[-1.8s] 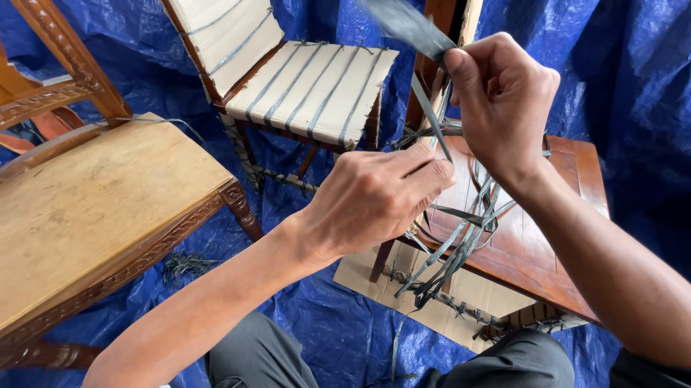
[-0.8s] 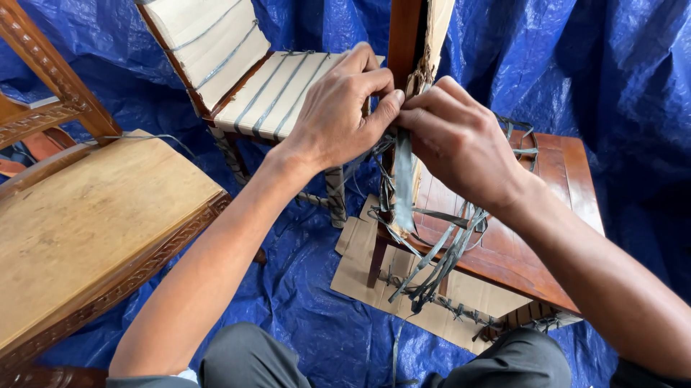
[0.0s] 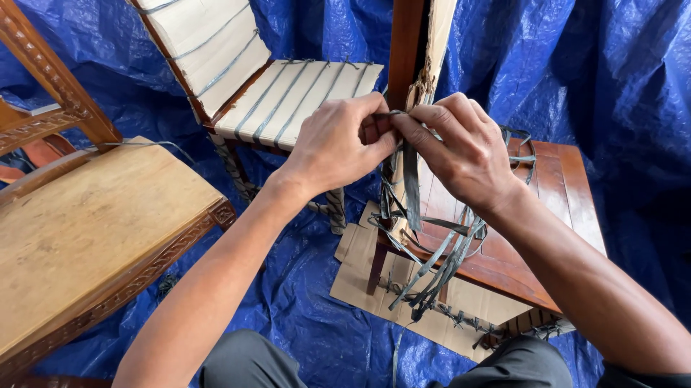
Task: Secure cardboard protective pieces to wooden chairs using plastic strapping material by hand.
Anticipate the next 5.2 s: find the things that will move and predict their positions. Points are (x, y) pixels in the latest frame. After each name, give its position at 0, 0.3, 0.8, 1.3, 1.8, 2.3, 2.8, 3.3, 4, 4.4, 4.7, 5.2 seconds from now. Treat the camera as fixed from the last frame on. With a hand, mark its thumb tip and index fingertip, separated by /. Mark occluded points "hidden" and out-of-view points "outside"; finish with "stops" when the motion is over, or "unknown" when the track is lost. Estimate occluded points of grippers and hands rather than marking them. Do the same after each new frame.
grey plastic strap: (402, 119) (392, 121) (398, 112) (403, 100) (399, 100) (402, 104) (404, 114) (408, 104) (408, 124) (405, 107) (403, 110) (406, 114)
left hand: (393, 133)/(386, 124) (389, 128)/(387, 131) (386, 95)/(399, 103) (323, 71)/(341, 77) (324, 58)/(338, 72) (329, 77)/(348, 90) (403, 117)/(408, 113) (394, 98)/(390, 110) (397, 119)/(401, 107) (396, 107)/(405, 85) (395, 105)/(400, 95) (384, 90)/(379, 86)
right hand: (416, 139)/(396, 110) (409, 144)/(391, 117) (407, 135)/(404, 115) (458, 105)/(459, 110) (421, 119)/(423, 99) (422, 108)/(437, 118) (410, 129)/(397, 111) (401, 111)/(405, 109) (421, 128)/(409, 113) (410, 106)/(421, 102) (408, 107)/(418, 107) (426, 123)/(430, 125)

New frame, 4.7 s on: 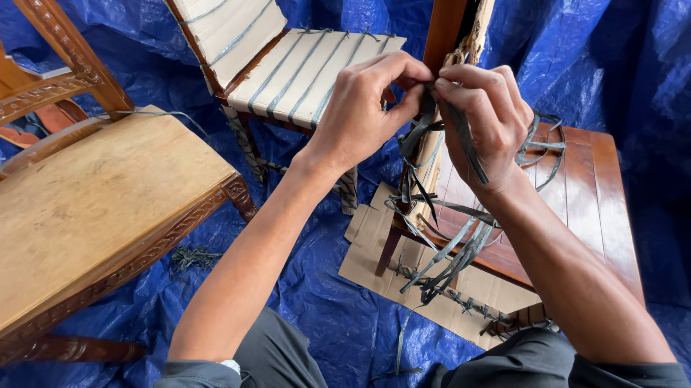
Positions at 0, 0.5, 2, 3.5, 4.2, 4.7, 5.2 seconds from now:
grey plastic strap: (432, 91) (433, 96) (439, 77) stops
grey plastic strap: hidden hidden hidden (501, 199) (522, 210) (520, 213) (507, 185)
left hand: (419, 86)/(425, 75) (407, 69)/(402, 65) (303, 227)/(303, 214) (508, 226)/(498, 216) (423, 305)/(429, 316) (402, 310)/(408, 321) (417, 308)/(423, 306)
right hand: (433, 89)/(445, 88) (451, 107)/(456, 109) (545, 171)/(552, 174) (506, 179)/(508, 159) (550, 168)/(578, 142) (566, 177)/(614, 152) (553, 174)/(589, 144)

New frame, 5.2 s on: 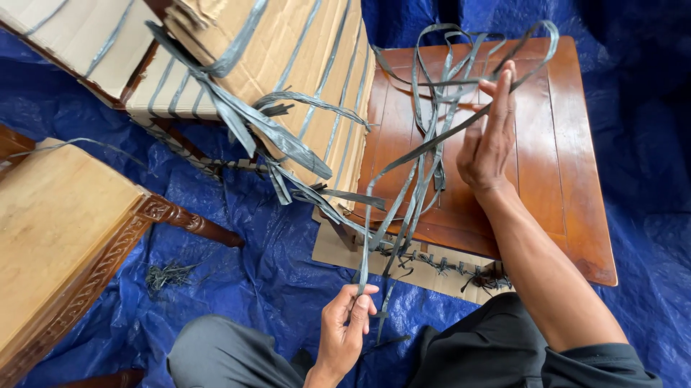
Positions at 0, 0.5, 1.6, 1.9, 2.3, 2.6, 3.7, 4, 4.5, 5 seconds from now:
grey plastic strap: (432, 144) (445, 178) (407, 166) (410, 149) (442, 153) (466, 167) (578, 218) (466, 238) (506, 176) (503, 145)
left hand: (367, 298)/(377, 293) (323, 332)/(332, 326) (307, 337)/(300, 347) (324, 340)/(316, 348) (336, 352)/(328, 359) (346, 365)/(341, 361) (288, 146)/(296, 180) (362, 230)/(337, 165) (152, 101)/(195, 102) outside
right hand: (484, 116)/(508, 73) (521, 98)/(513, 83) outside outside outside outside outside (450, 135)/(442, 138) (533, 149)/(516, 165) (524, 42)/(507, 55)

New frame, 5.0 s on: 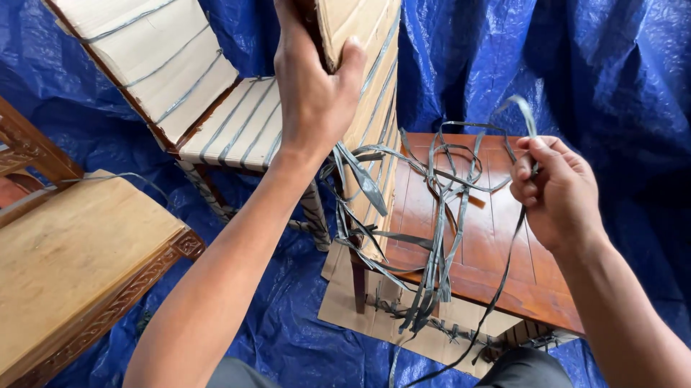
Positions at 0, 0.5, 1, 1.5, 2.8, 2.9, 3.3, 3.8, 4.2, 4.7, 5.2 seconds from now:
grey plastic strap: (523, 213) (496, 175) (434, 123) outside outside outside outside (469, 15) outside outside outside
left hand: (357, 44)/outside (352, 35)/outside (358, 100)/(312, 57) (339, 115)/(336, 108) outside/(361, 3) outside outside (311, 124)/(300, 97) outside/(338, 4) outside outside
right hand: (539, 139)/(526, 147) (482, 77)/(472, 78) (415, 3)/outside outside outside outside outside outside outside/(377, 3) outside outside

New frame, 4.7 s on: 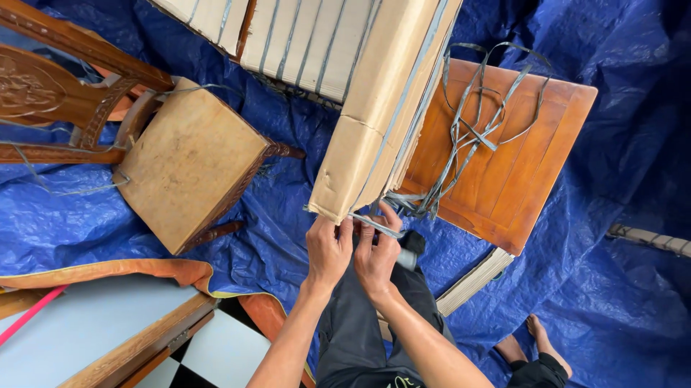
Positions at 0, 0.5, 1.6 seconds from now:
grey plastic strap: (380, 203) (353, 225) (309, 228)
left hand: (349, 214)/(349, 213) (327, 225)/(328, 222) (277, 225)/(282, 223)
right hand: (366, 219)/(379, 206) (349, 240)/(341, 225) (318, 220)/(310, 211)

